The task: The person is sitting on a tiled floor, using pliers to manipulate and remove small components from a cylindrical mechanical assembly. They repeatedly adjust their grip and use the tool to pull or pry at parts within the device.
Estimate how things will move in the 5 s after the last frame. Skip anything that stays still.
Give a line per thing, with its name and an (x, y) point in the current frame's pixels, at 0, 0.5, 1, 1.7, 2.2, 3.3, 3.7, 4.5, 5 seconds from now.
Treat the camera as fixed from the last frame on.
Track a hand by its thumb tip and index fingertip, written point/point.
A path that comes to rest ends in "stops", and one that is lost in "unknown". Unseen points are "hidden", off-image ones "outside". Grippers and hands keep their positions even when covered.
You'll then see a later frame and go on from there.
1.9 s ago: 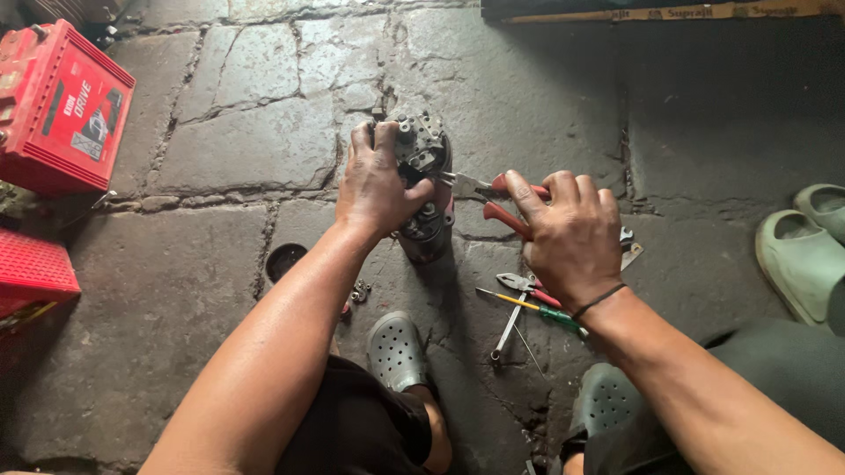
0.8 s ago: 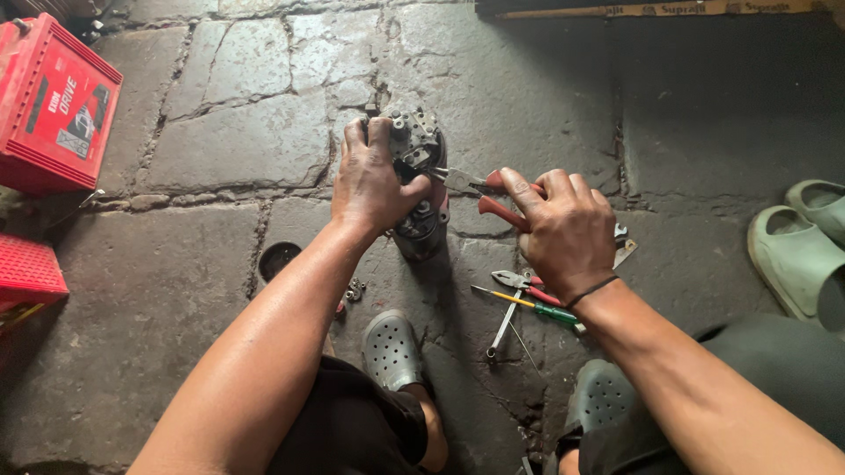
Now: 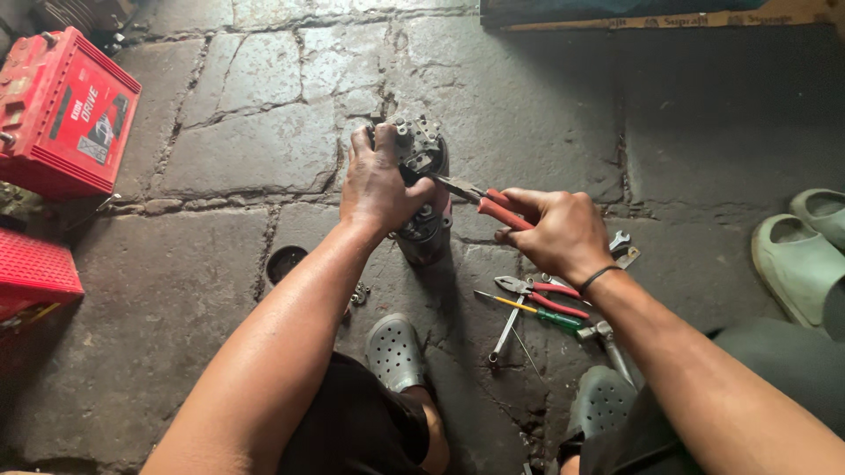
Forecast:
red-handled needle-nose pliers: (486, 201) (483, 202) (484, 224) (476, 216) (482, 208) (480, 222) (482, 221) (476, 204) (473, 204)
left hand: (430, 185)/(390, 129) (429, 187)/(389, 128) (425, 192)/(386, 126) (424, 189)/(385, 125) (427, 192)/(391, 125) (429, 198)/(392, 126) (432, 203)/(393, 130) (431, 186)/(389, 131) (434, 191)/(392, 134)
right hand: (497, 237)/(507, 190) (495, 245)/(503, 193) (487, 259)/(486, 244) (481, 253)/(491, 216) (486, 243)/(487, 222) (485, 257)/(492, 232) (488, 252)/(495, 224) (468, 248)/(491, 197) (472, 228)/(513, 234)

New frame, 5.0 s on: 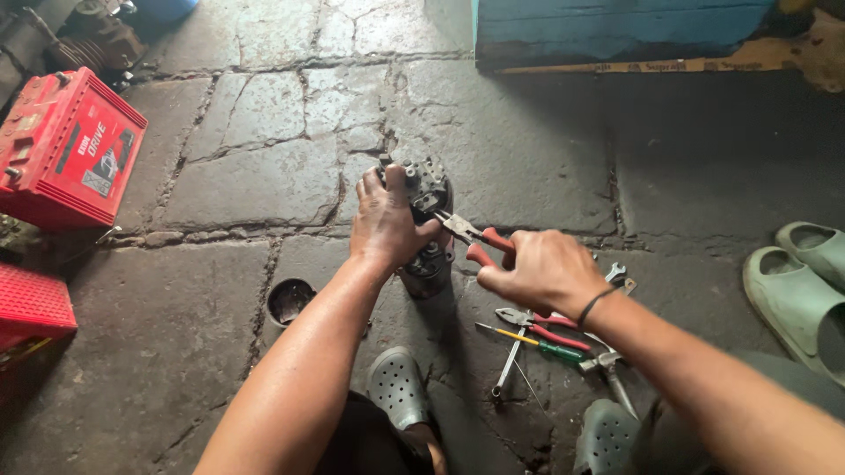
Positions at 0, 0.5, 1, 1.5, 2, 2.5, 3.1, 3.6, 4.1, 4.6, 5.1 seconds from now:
red-handled needle-nose pliers: (478, 240) (478, 246) (485, 238) (486, 234) (487, 236) (513, 240) (480, 258) (517, 251) (483, 260) stops
left hand: (438, 226)/(397, 173) (437, 227)/(398, 173) (439, 224)/(402, 171) (439, 224)/(402, 171) (438, 226)/(401, 170) (439, 231)/(403, 177) (435, 233)/(405, 168) (435, 233)/(404, 171) (433, 233)/(403, 168) (427, 228)/(378, 171) (434, 230)/(405, 223)
right hand: (478, 264)/(517, 270) (488, 271)/(484, 266) (494, 268)/(483, 258) (500, 262)/(509, 258) (507, 264)/(521, 258) (517, 285)/(516, 238) (481, 288)/(486, 295) (513, 275)/(530, 291) (479, 282)/(499, 296) (483, 281)/(508, 298) (487, 288)/(513, 303)

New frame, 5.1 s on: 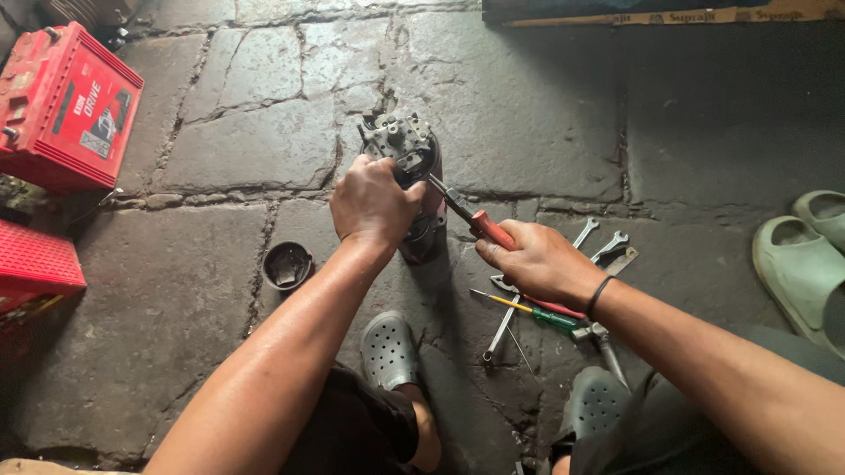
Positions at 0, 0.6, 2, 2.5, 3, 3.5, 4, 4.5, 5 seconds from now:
red-handled needle-nose pliers: (479, 220) (480, 222) (477, 220) (469, 212) (479, 213) (508, 261) (495, 266) (501, 279) (508, 304)
left hand: (426, 188)/(396, 181) (424, 185)/(400, 182) (412, 181)/(412, 178) (412, 182)/(415, 178) (406, 198)/(359, 138) (394, 182)/(345, 141) (427, 229)/(435, 225) (332, 261)/(335, 251) (344, 304)/(343, 296)
right hand: (476, 247)/(504, 263) (479, 246)/(500, 259) (475, 243)/(494, 258) (463, 234)/(484, 243) (493, 239)/(504, 242) (507, 277)/(525, 302) (501, 281)/(495, 299) (503, 292)/(517, 320) (512, 330)/(524, 336)

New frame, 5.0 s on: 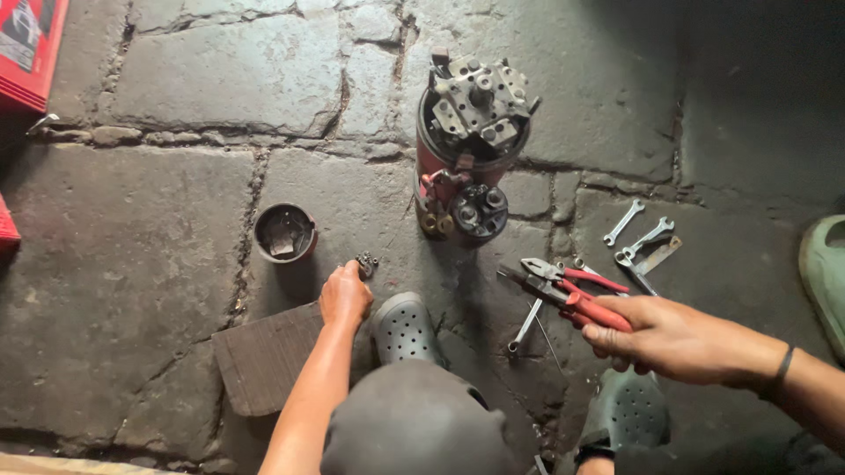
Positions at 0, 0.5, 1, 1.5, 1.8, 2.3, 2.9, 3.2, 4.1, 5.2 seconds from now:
red-handled needle-nose pliers: (573, 302) (579, 287) (564, 250) (528, 219) (530, 221) (531, 223) (531, 215) (528, 213) (532, 209) (522, 208)
left hand: (359, 282)/(358, 272) (321, 235)/(312, 235) (428, 98)/(402, 109) (453, 82)/(406, 67) (447, 71)/(410, 51) (440, 63)/(413, 56) (480, 62)/(410, 50) (480, 66)/(412, 56) stops
right hand: (582, 333)/(586, 337) (580, 313)/(586, 320) (587, 233)/(556, 265) (558, 201)/(515, 233) (560, 203)/(514, 235) (562, 203)/(514, 237) (554, 190)/(516, 242) (546, 193)/(520, 241) (557, 187)/(516, 235) (535, 196)/(521, 244)

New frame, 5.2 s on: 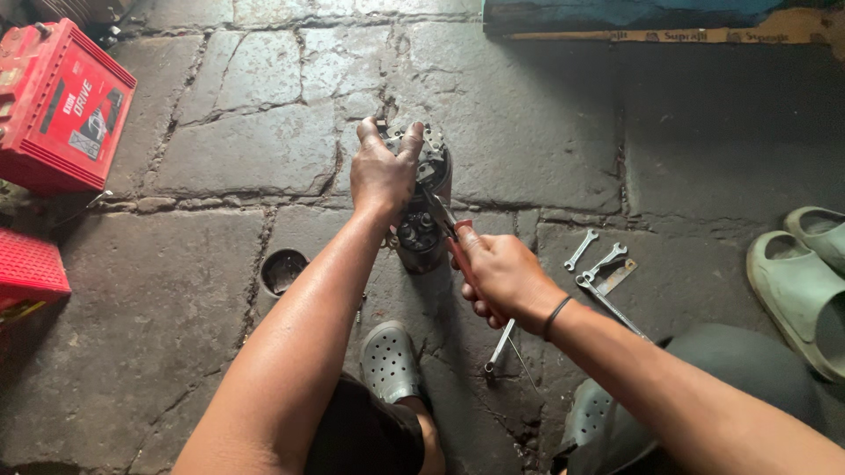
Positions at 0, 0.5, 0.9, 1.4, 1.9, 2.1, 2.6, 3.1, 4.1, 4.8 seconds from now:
right hand: (464, 226)/(458, 268) (477, 233)/(462, 263) (476, 224)/(463, 262) (473, 224)/(455, 257) (473, 222)/(457, 255) (473, 220)/(455, 256) (478, 217)/(458, 258) (485, 218)/(460, 260) (479, 214)/(450, 250) (481, 211)/(456, 246)

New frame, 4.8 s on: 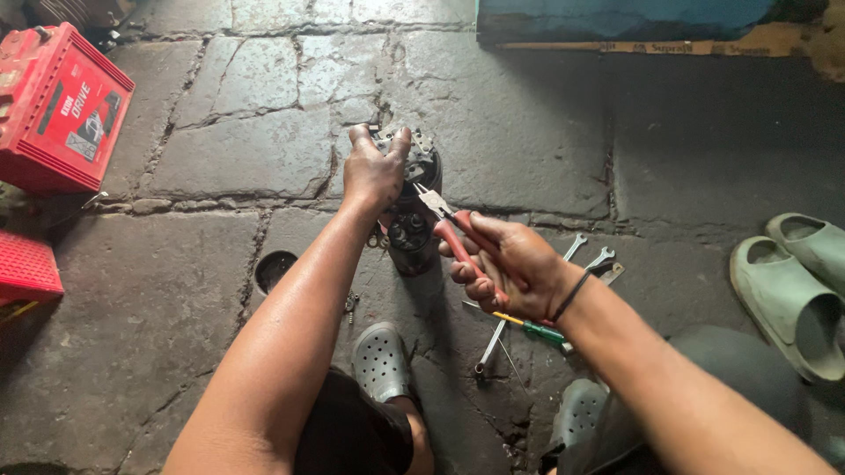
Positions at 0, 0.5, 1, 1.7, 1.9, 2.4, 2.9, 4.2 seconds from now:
red-handled needle-nose pliers: (453, 227) (449, 232) (452, 236) (454, 231) (455, 228) (461, 226) (470, 215) (538, 204)
left hand: (406, 130)/(364, 126) (406, 129)/(363, 126) (408, 129)/(365, 130) (409, 130)/(363, 127) (409, 130)/(365, 129) (407, 131)/(367, 135) (409, 131)/(369, 133) (409, 194)/(405, 149)
right hand: (470, 211)/(445, 245) (470, 218)/(434, 251) (465, 224)/(445, 260) (468, 219)/(444, 250) (468, 216)/(444, 246) (470, 212)/(462, 262) (466, 225)/(503, 259) (539, 214)/(573, 246)

